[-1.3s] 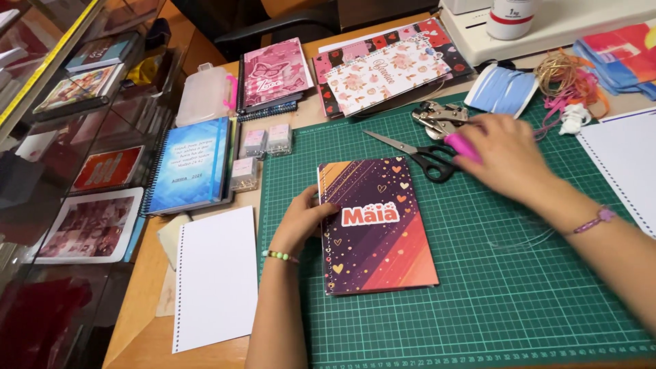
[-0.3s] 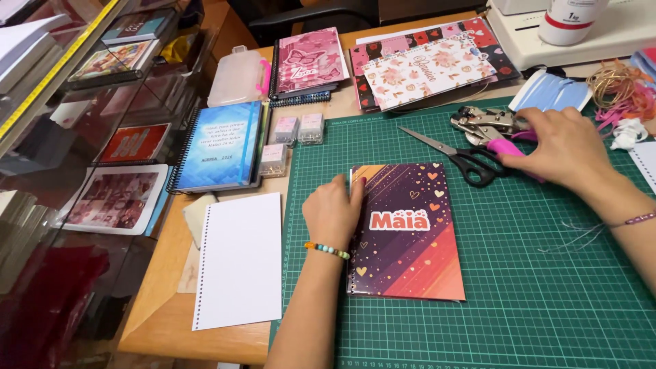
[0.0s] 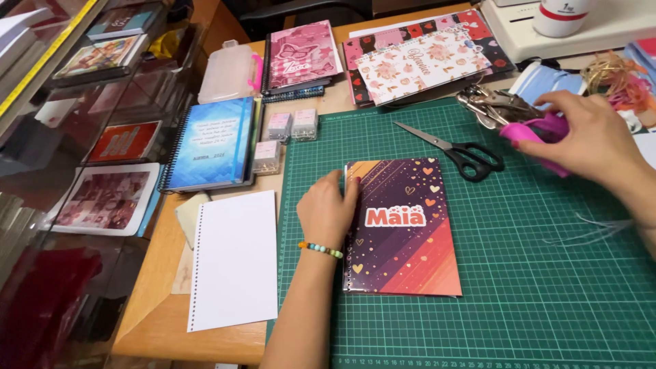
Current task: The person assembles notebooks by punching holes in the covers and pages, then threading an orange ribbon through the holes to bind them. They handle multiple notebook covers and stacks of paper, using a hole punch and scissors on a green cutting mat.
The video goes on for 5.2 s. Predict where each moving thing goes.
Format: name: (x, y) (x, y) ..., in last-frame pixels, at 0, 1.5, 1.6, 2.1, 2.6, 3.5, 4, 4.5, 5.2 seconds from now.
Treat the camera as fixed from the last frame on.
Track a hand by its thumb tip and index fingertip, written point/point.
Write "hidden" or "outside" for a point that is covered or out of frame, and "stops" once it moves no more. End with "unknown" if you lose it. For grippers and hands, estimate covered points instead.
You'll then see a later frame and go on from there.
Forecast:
pink-handled punch pliers: (515, 123) (561, 162) stops
orange ribbon: (627, 87) (637, 84) (629, 68) (510, 35) (390, 97) (440, 80) (478, 144) (454, 89) (490, 131)
card of light blue elastic: (546, 84) (546, 84) (555, 91) (566, 83) stops
left hand: (353, 177)/(344, 189) (591, 129)/(581, 95) (601, 117)/(572, 65) (484, 3)/(486, 60) (274, 73)/(310, 77) (280, 78)/(308, 82) (377, 136)/(408, 108) (395, 121)/(385, 148) (455, 142)/(439, 94)
right hand: (517, 148)/(540, 103) (639, 71)/(634, 71) (615, 71)/(607, 69) (484, 143)/(481, 53) (511, 59)/(504, 42) (571, 46)/(561, 37) (512, 30)/(527, 10) (483, 76)/(475, 84) (465, 111)/(462, 124)

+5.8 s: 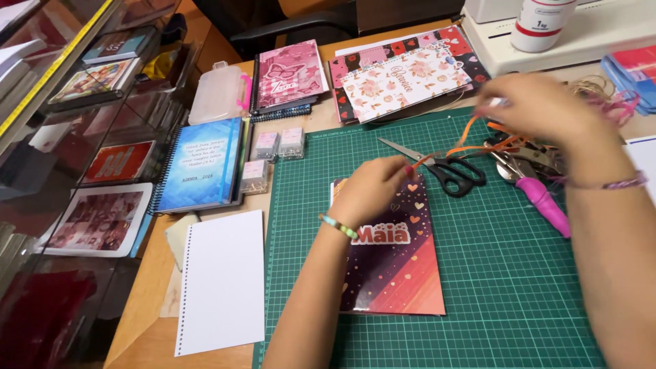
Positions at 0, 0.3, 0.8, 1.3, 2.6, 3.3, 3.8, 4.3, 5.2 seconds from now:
purple Maia notebook: (390, 247) (390, 247) (390, 247) (388, 244) (398, 214) (356, 165) (348, 173) stops
orange ribbon: (461, 147) (487, 137) (481, 136) (479, 148) (500, 135) (483, 137) (477, 138) (475, 141) (456, 143)
left hand: (408, 168)/(408, 183) (416, 176)/(422, 173) (409, 189)/(411, 194) (357, 193)/(335, 167) (381, 163)/(380, 143) (323, 169)/(306, 158) (320, 181)/(301, 165) (327, 184)/(317, 175) (321, 181)/(308, 168)
right hand: (476, 111)/(479, 111) (409, 171)/(392, 169) (419, 196)/(399, 187) (443, 197)/(432, 209) (437, 72)/(428, 85) (436, 81)/(431, 82) (412, 75)/(404, 92) (429, 88)/(418, 102) (466, 59)/(453, 50)

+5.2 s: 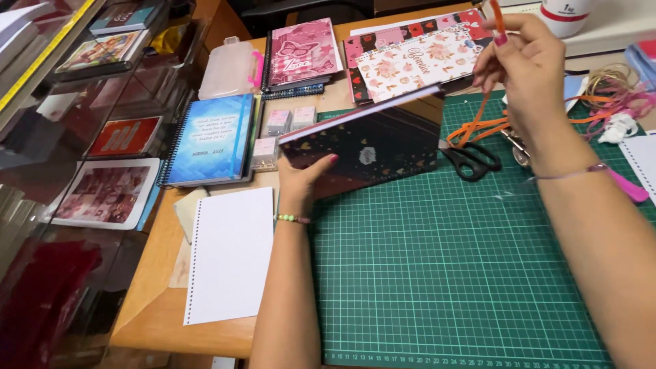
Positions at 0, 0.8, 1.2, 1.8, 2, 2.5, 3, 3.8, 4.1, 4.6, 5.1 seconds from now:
purple Maia notebook: (364, 149) (355, 155) (323, 160) (327, 156) stops
orange ribbon: (477, 123) (446, 155) (445, 156) (447, 155) (448, 153) (447, 152) (447, 151) (458, 131) (448, 129) (469, 125) (483, 123)
left hand: (335, 157)/(323, 144) (326, 167)/(315, 151) (418, 118)/(416, 83) (403, 119)/(413, 97) (406, 124)/(413, 98) (414, 124)/(414, 100) (420, 124)/(414, 100) (418, 119)/(411, 105) (418, 122)/(416, 101) stops
right hand: (495, 35)/(482, 25) (422, 137)/(422, 136) (423, 136)/(422, 133) (429, 114)/(440, 121) (425, 116)/(441, 126) (429, 121)/(429, 94) (425, 119)/(424, 99) (439, 95)/(445, 91) (435, 102)/(431, 74) (436, 151)/(430, 143) (441, 139)/(442, 124)

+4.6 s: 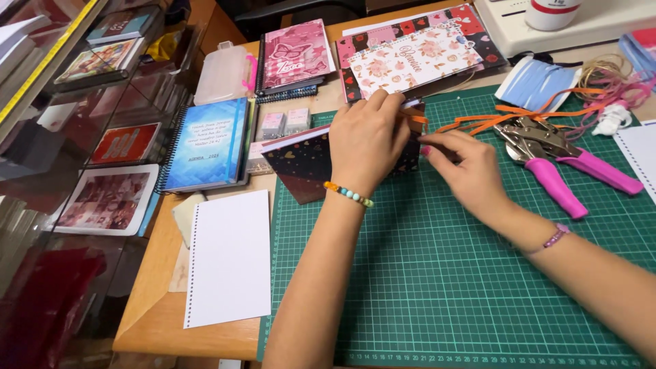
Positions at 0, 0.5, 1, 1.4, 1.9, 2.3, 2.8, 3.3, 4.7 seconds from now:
purple Maia notebook: (319, 157) (320, 156) (320, 156) (318, 156) (318, 158) (318, 158) (318, 158) (317, 159) (392, 190)
orange ribbon: (456, 123) (469, 121) (474, 120) (480, 121) (486, 120) (486, 120) (486, 121) (485, 122) (456, 101)
left hand: (404, 122)/(402, 103) (404, 119)/(402, 99) (403, 120)/(401, 99) (396, 123)/(402, 98) (396, 122)/(402, 99) (395, 122)/(401, 100) (395, 122)/(402, 100) (385, 124)/(402, 102) (442, 89)/(440, 100)
right hand: (425, 149)/(418, 141) (429, 137)/(429, 122) (409, 115)/(409, 95) (408, 111)/(409, 102) (404, 123)/(409, 102) (408, 118)/(410, 101) (410, 118)/(411, 102) (410, 116)/(411, 103) (443, 118)/(440, 102)

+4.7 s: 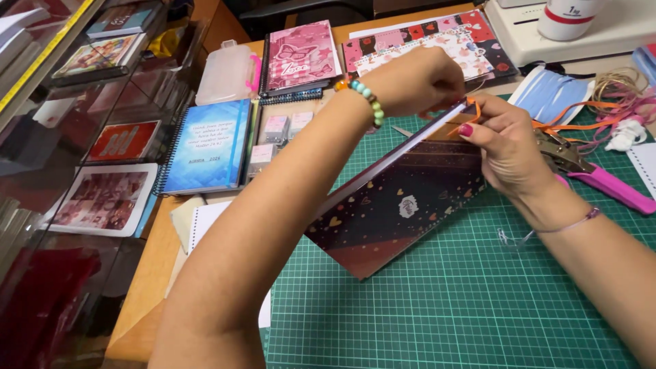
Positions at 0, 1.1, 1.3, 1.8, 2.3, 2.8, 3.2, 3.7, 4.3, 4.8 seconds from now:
purple Maia notebook: (402, 200) (398, 198) (395, 195) (390, 183) (401, 186) (402, 190) (402, 188) (397, 184) (398, 179) (395, 173)
orange ribbon: (472, 111) (544, 134) (543, 132) (538, 129) (557, 138) (566, 136) (571, 137) (304, 219) (321, 230) (298, 221)
left hand: (457, 97)/(455, 109) (399, 157)/(400, 168) (389, 147)/(403, 148) (377, 170)/(360, 163) (396, 180)/(378, 172) (396, 181)/(376, 170) (408, 155)/(371, 180) (300, 196)/(299, 201) (316, 211)/(317, 208) (280, 197)/(296, 190)
right hand: (459, 128)/(455, 110) (445, 124)/(446, 94) (445, 121)/(449, 95) (444, 119)/(447, 93) (467, 138)/(469, 115) (466, 137)/(463, 117) (465, 140)/(462, 120) (470, 140)/(467, 120) (474, 138)/(477, 117) (470, 136)/(472, 113)

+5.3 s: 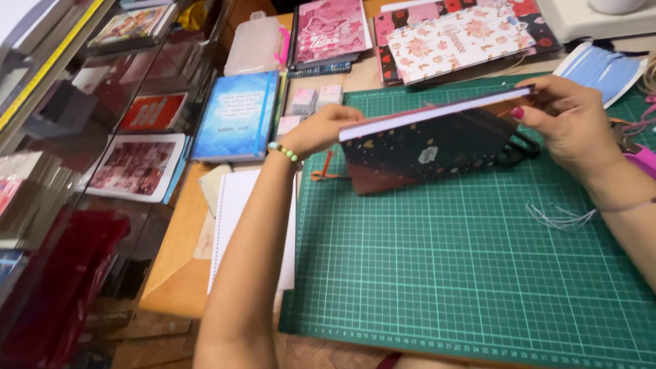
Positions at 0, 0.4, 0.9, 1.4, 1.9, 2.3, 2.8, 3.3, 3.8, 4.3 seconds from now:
purple Maia notebook: (428, 147) (429, 148) (472, 209) (441, 182) (425, 184) (428, 173) (427, 148) (432, 131) (437, 130) (438, 132)
orange ribbon: (325, 169) (331, 167) (431, 135) (418, 127) (410, 123) (394, 167) (404, 111) (398, 96) (338, 151) (339, 154)
left hand: (363, 124)/(362, 138) (463, 118)/(488, 126) (493, 180)/(480, 184) (452, 191)/(451, 187) (412, 192)/(400, 193) (348, 160)/(361, 160) (359, 101)/(373, 91) (366, 94)/(382, 104) (372, 110)/(369, 112) (375, 121)/(370, 116)
right hand: (513, 111)/(518, 89) (510, 115)/(510, 95) (546, 224)/(533, 190) (510, 217)/(494, 199) (504, 221)/(488, 209) (514, 210)/(502, 182) (524, 147)/(527, 124) (527, 108)/(526, 83) stops

